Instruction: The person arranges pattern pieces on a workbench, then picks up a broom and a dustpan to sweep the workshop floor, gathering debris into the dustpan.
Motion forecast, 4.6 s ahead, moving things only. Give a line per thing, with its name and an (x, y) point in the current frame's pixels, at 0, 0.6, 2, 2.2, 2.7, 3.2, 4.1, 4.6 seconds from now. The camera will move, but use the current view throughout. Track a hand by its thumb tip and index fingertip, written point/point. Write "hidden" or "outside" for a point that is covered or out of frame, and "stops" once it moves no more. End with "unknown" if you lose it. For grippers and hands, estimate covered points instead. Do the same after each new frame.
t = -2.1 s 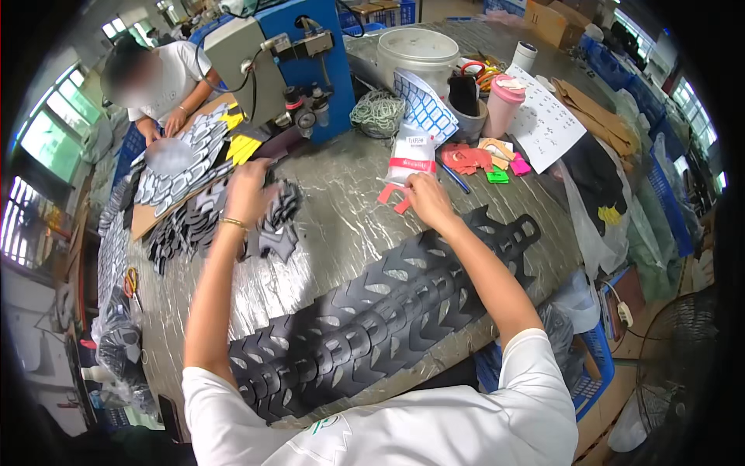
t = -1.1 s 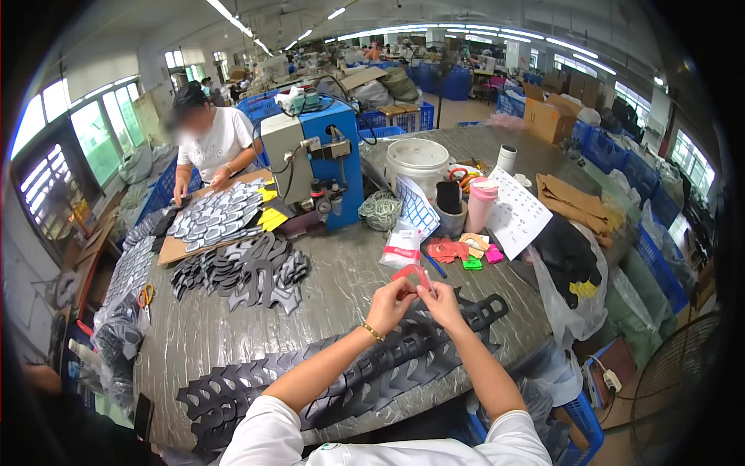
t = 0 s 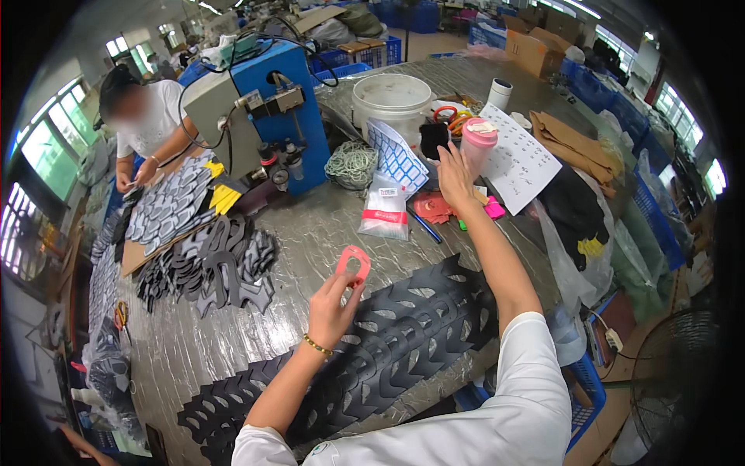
red U-shaped pattern piece: (354, 263) (345, 269) (382, 273) (382, 273) (382, 273) (378, 274) hidden hidden
right hand: (438, 165)/(442, 149) (449, 168)/(453, 162) (401, 258)/(403, 223) unknown

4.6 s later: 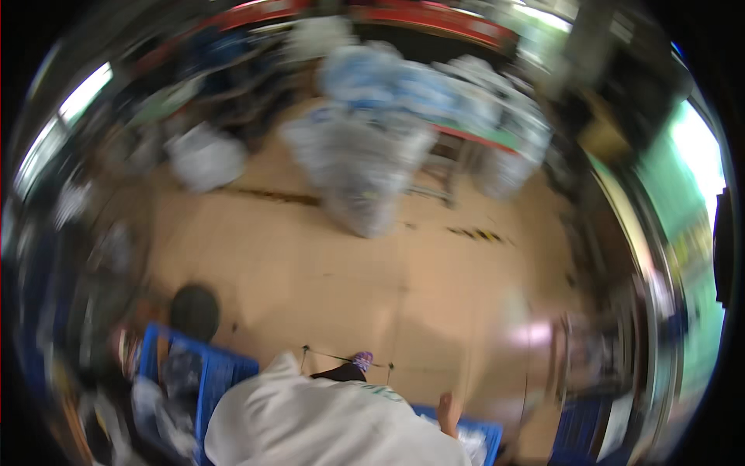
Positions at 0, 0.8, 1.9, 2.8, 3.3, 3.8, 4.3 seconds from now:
left hand: (314, 354)/(327, 350) (409, 266)/(407, 266) (586, 79)/(590, 75) (560, 60)/(558, 53) (528, 85)/(528, 82) (523, 94)/(523, 96) (521, 83)/(521, 85)
right hand: (441, 401)/(444, 396) (533, 296)/(539, 289) (570, 201)/(568, 202) (545, 104)/(544, 104) (544, 93)/(543, 92) (544, 77)/(544, 75) (535, 67)/(535, 69)

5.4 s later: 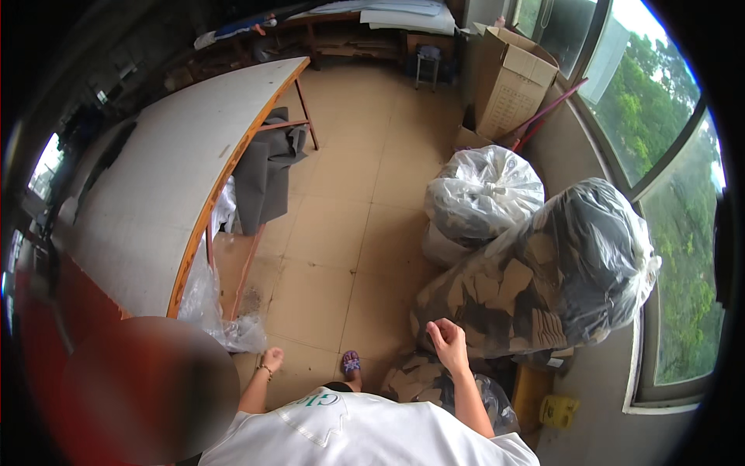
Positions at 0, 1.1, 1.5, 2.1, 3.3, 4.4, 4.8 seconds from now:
purple broom with pink handle: (539, 115) (539, 115) (539, 115) (529, 118) (343, 121) (319, 325) (322, 415)
black dustpan with red handle: hidden (470, 175) (470, 175) (470, 175) (445, 156) (450, 443) outside
right hand: (431, 326)/(430, 335) (478, 120)/(477, 124) (526, 118)/(532, 118) (536, 116)/(534, 123) (330, 107)/(337, 111) (308, 284)/(308, 283) (306, 378)/(308, 384)

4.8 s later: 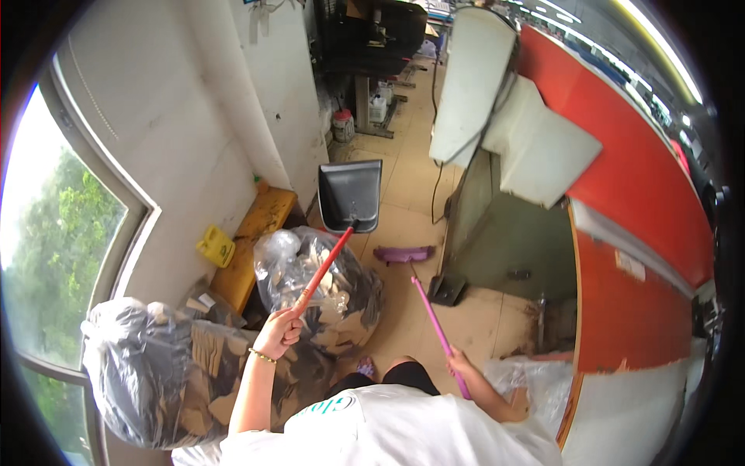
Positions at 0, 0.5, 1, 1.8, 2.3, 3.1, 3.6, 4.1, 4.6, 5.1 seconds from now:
purple broom with pink handle: (433, 318) (425, 242) (409, 197) (421, 139) (428, 114) (447, 92) (466, 85) (470, 75) (457, 59) (491, 66)
black dustpan with red handle: (350, 223) (378, 165) (390, 148) (423, 100) (425, 81) (433, 82) (439, 70) stops
left hand: (296, 312)/(298, 315) (347, 209)/(347, 213) (370, 155)/(367, 159) (394, 99)/(392, 101) (401, 78)/(399, 79) (423, 78)/(423, 77) (431, 65)/(430, 65) (434, 62)/(434, 62) stops
right hand: (446, 356)/(445, 349) (436, 276)/(435, 276) (417, 229)/(418, 226) (414, 140)/(417, 141) (427, 117)/(430, 120) (445, 93)/(444, 95) (467, 86)/(468, 88) (469, 75)/(470, 77) (476, 52)/(473, 53) (507, 55)/(504, 56)

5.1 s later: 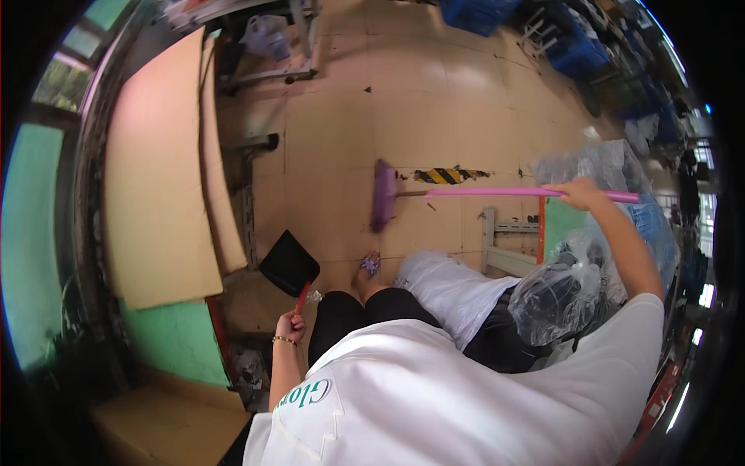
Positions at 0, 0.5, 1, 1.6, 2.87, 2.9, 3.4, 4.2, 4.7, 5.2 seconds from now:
purple broom with pink handle: (477, 192) (565, 138) (427, 61) (477, 13) outside outside outside outside outside outside
black dustpan with red handle: (303, 280) (336, 183) (339, 153) (339, 153) hidden hidden hidden hidden hidden hidden
left hand: (293, 311)/(294, 310) (318, 201)/(321, 199) (381, 112)/(368, 85) (485, 41)/(478, 46) outside outside outside outside outside outside
right hand: (560, 203)/(546, 189) (616, 162)/(609, 147) (520, 77)/(508, 68) outside outside outside outside unknown

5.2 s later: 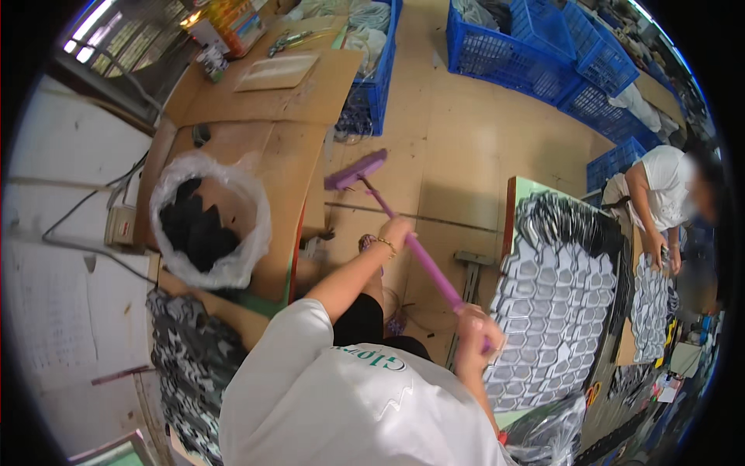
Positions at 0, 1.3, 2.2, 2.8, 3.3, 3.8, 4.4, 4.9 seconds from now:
purple broom with pink handle: (411, 240) (485, 64) (444, 24) (464, 35) (491, 76) (507, 68) (519, 76) (466, 86)
left hand: (410, 240)/(409, 241) (483, 100)/(478, 101) (437, 45)/(447, 43) (453, 67)/(456, 68) (463, 117)/(462, 116) (483, 91)/(485, 93) (498, 101)/(500, 103) (430, 125)/(432, 126)
right hand: (472, 324)/(464, 330) (529, 35)/(529, 46) (451, 19)/(451, 21) (487, 1)/(484, 4) (497, 1)/(492, 6) (520, 31)/(514, 28) (514, 35)/(509, 32) outside

